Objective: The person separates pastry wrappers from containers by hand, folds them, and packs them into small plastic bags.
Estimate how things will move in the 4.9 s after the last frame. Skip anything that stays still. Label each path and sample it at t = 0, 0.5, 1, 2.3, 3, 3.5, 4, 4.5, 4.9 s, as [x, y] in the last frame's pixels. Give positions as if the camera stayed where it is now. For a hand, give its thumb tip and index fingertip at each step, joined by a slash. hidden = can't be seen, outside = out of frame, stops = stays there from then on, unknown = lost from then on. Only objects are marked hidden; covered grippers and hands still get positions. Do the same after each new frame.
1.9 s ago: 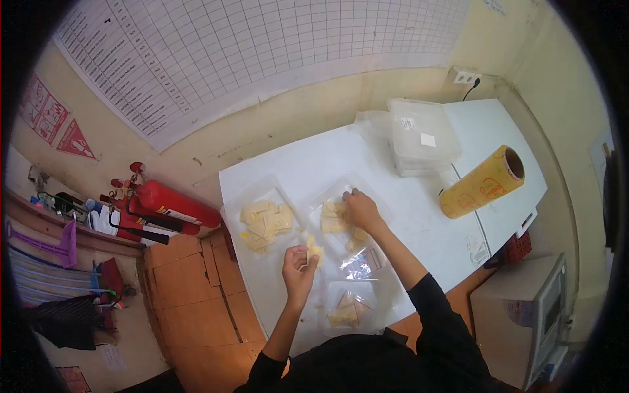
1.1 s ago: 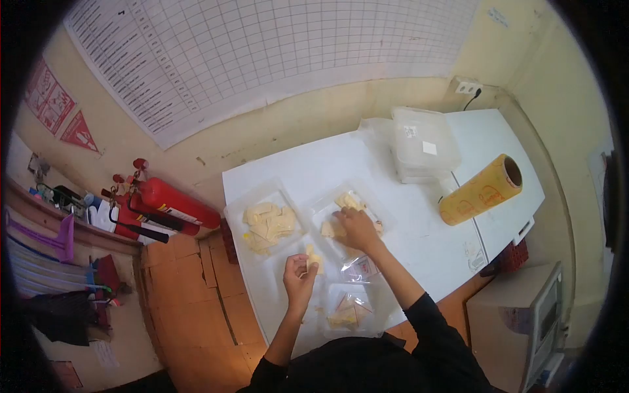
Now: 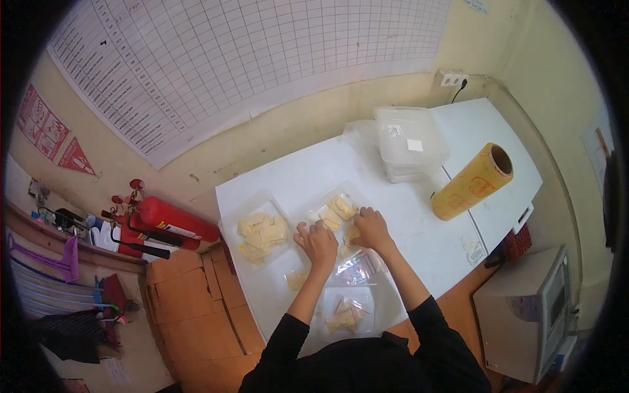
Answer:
folded pastry wrapper packet: [330, 218] [330, 218] [313, 221] [314, 225] [314, 225] [314, 225] [314, 225] [314, 225] hidden
left hand: [328, 231]/[322, 223] [326, 242]/[315, 226] [335, 256]/[322, 241] [332, 261]/[323, 246] [325, 267]/[320, 255] [292, 296]/[288, 287] [294, 288]/[285, 272] [289, 287]/[283, 279] [250, 258]/[247, 248]
right hand: [357, 238]/[359, 224] [343, 219]/[344, 209] [318, 221]/[313, 213] [344, 249]/[348, 238] [331, 240]/[330, 238] [330, 242]/[327, 240] [328, 246]/[328, 244] [280, 248]/[278, 244] [270, 241]/[264, 224]

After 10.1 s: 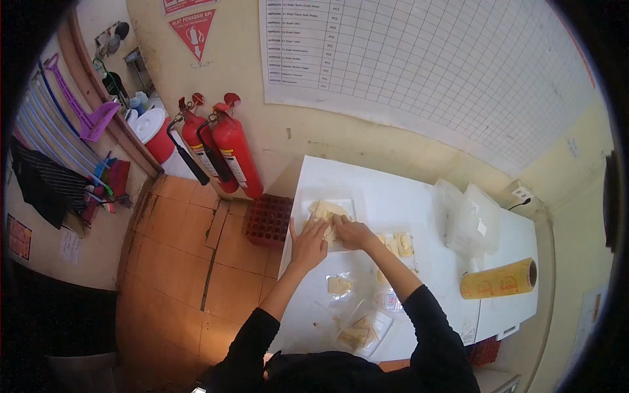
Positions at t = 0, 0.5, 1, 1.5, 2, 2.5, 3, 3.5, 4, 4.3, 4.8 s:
pale yellow pastry wrapper packet: hidden [337, 226] [346, 219] [361, 232] [378, 258] [394, 276] [402, 273] stops
left hand: [323, 240]/[326, 223] [321, 240]/[326, 223] [321, 241]/[326, 223] [344, 236]/[346, 230] [362, 258]/[365, 255] [365, 279]/[367, 268] [305, 298]/[309, 294] [307, 304]/[310, 296] stops
right hand: [342, 238]/[337, 219] [339, 236]/[337, 221] [349, 220]/[348, 211] [373, 240]/[370, 233] [384, 274]/[388, 254] [398, 286]/[403, 269] [408, 274]/[412, 269] [405, 273]/[408, 273] [398, 270]/[397, 263] stops

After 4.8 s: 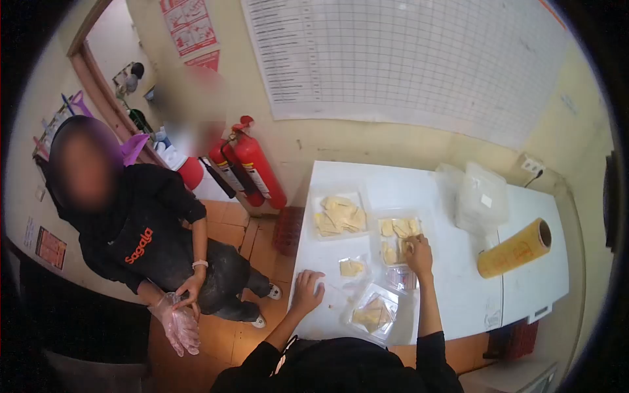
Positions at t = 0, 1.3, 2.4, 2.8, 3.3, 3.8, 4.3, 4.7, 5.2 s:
right hand: [410, 248]/[407, 241] [353, 226]/[363, 212] [354, 219]/[370, 203] [359, 217]/[366, 208] stops

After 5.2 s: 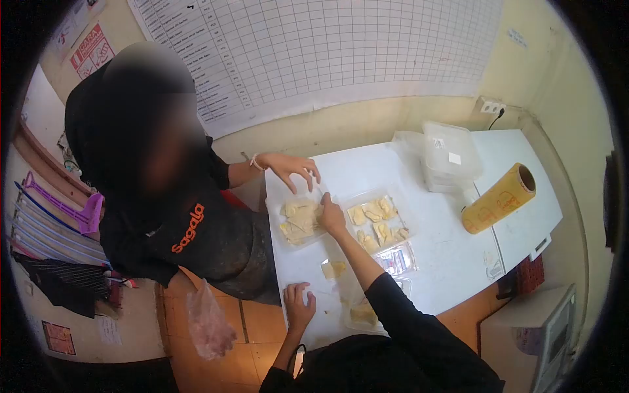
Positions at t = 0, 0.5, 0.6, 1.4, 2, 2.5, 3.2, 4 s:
right hand: [321, 216]/[325, 202] [322, 211]/[325, 200] [322, 209]/[324, 200] [389, 230]/[386, 226] [383, 228]/[380, 225] [376, 219]/[376, 218] [329, 224]/[316, 208] [330, 237]/[311, 208]

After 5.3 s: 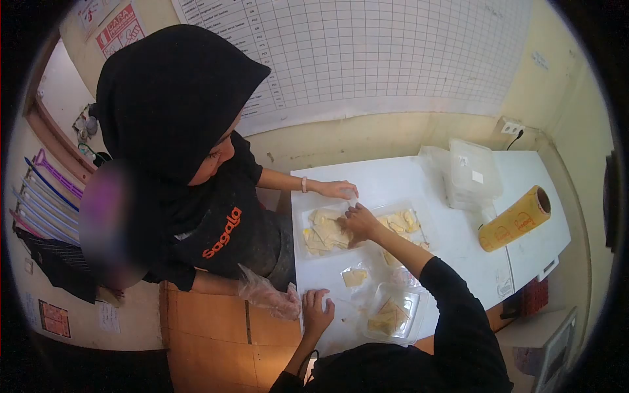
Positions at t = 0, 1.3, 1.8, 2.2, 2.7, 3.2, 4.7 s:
right hand: [352, 246]/[342, 222] [328, 223]/[320, 215] [330, 223]/[319, 213] [330, 224]/[319, 214] [330, 223]/[320, 214] [328, 222]/[321, 215] [332, 217]/[328, 211]

